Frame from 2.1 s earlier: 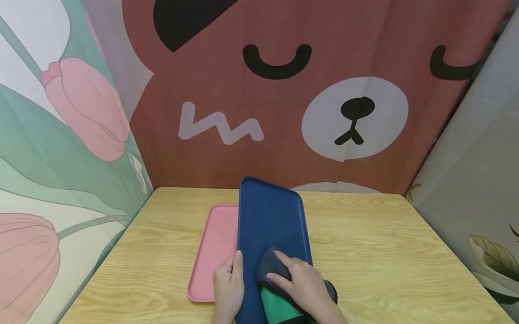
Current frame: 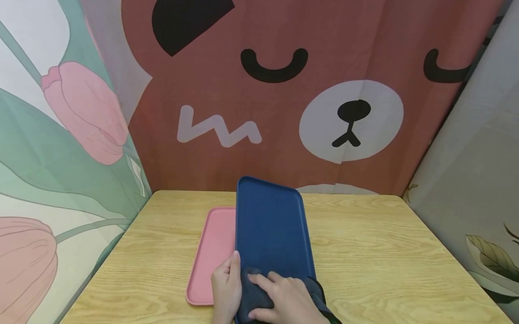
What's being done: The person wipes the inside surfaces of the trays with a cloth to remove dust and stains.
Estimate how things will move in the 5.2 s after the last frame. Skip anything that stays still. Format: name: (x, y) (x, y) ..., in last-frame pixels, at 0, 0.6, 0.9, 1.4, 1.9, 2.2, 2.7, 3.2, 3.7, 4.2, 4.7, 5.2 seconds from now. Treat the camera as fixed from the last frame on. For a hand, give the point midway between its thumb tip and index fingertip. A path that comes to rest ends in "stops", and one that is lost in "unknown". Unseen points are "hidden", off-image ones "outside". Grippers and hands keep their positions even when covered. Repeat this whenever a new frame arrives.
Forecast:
dark blue tray: (272, 245) (271, 245) (269, 246) (267, 246) (265, 246) (265, 246) (263, 246) (262, 246) (263, 247) (268, 251) (275, 255) (281, 258)
green and dark gray cloth: (259, 302) (267, 301) (277, 299) (288, 298) (297, 298) (301, 299) (306, 299) (308, 299) (312, 299) (323, 292) (340, 286) (340, 289)
left hand: (238, 266) (236, 266) (234, 266) (233, 267) (231, 267) (231, 266) (230, 266) (229, 265) (229, 263) (233, 264) (240, 263) (249, 261)
right hand: (248, 298) (260, 297) (268, 292) (278, 288) (286, 286) (290, 285) (297, 284) (299, 285) (302, 281) (314, 269) (334, 258) (333, 262)

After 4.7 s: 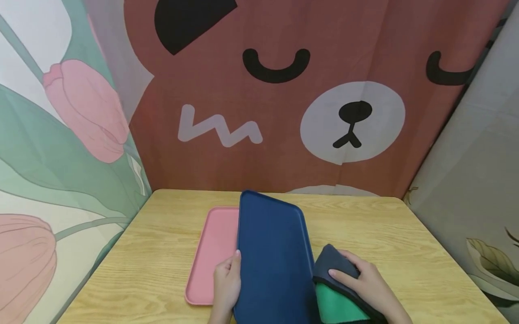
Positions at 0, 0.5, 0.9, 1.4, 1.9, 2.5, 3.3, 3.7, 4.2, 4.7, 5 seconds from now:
dark blue tray: (274, 257) (281, 259) (285, 259) (291, 256) (297, 253) (304, 250) (313, 252) stops
left hand: (240, 263) (248, 261) (252, 259) (259, 254) (270, 247) (274, 247) (278, 258) (283, 259) (286, 256) stops
right hand: (334, 260) (333, 264) (333, 265) (335, 266) (335, 268) (337, 270) (336, 272) stops

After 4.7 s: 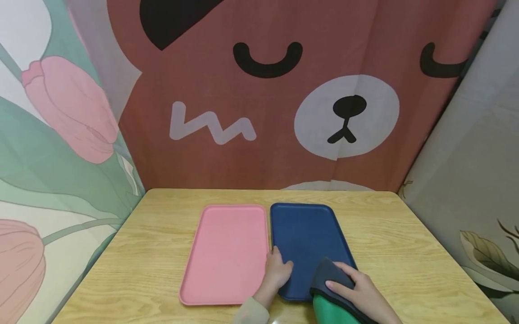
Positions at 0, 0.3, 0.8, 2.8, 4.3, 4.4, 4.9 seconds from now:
green and dark gray cloth: (335, 295) (333, 295) (332, 293) (328, 294) (322, 295) stops
left hand: (284, 255) (284, 252) (276, 248) (186, 278) (190, 261) (189, 259) (189, 254)
right hand: (330, 272) (329, 272) (329, 272) (325, 272) (318, 274) stops

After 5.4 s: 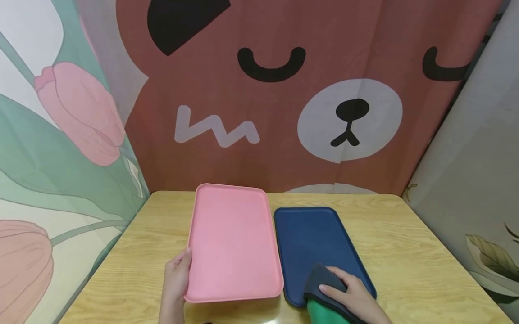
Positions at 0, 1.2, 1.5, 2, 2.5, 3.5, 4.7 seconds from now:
pink tray: (234, 241) (254, 240) (260, 243) (271, 247) (279, 253) (295, 273) (303, 279)
green and dark gray cloth: (327, 298) (330, 288) (325, 284) (321, 277) (317, 271) (307, 251) (317, 246)
left hand: (193, 248) (215, 248) (221, 250) (234, 255) (243, 260) (263, 270) (273, 276)
right hand: (325, 277) (326, 260) (321, 254) unknown

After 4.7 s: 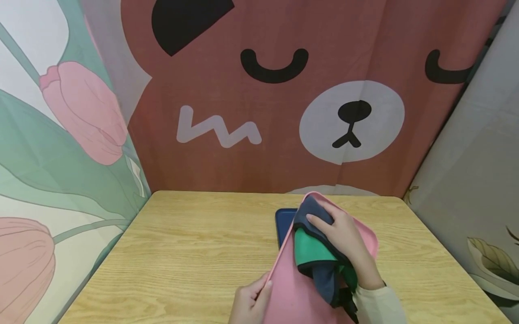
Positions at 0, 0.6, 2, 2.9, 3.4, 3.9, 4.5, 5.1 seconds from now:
pink tray: (304, 280) (304, 280) (297, 262) (294, 259) (294, 260) (293, 261) (298, 262) (301, 263)
green and dark gray cloth: (319, 247) (320, 247) (334, 254) (333, 256) (330, 256) (321, 255) (306, 256) (294, 261)
left hand: (275, 276) (272, 277) (257, 271) (253, 269) (255, 270) (255, 271) (257, 272) (260, 272)
right hand: (314, 209) (317, 211) (337, 216) (338, 219) (333, 219) (320, 217) (300, 218) (286, 224)

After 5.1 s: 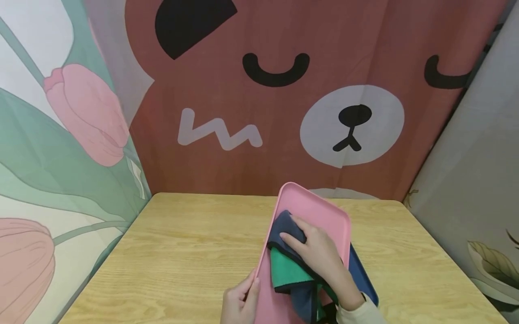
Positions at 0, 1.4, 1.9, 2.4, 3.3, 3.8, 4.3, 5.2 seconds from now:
pink tray: (302, 265) (291, 260) (287, 256) (285, 254) (285, 253) (286, 253) (288, 253) (292, 252)
green and dark gray cloth: (295, 263) (309, 268) (318, 271) (324, 272) (315, 275) (302, 276) (290, 278) (277, 288)
left hand: (261, 274) (252, 273) (248, 269) (247, 268) (247, 267) (247, 268) (249, 266) (252, 266)
right hand: (287, 226) (304, 233) (315, 235) (323, 237) (312, 240) (296, 241) (283, 244) (265, 255)

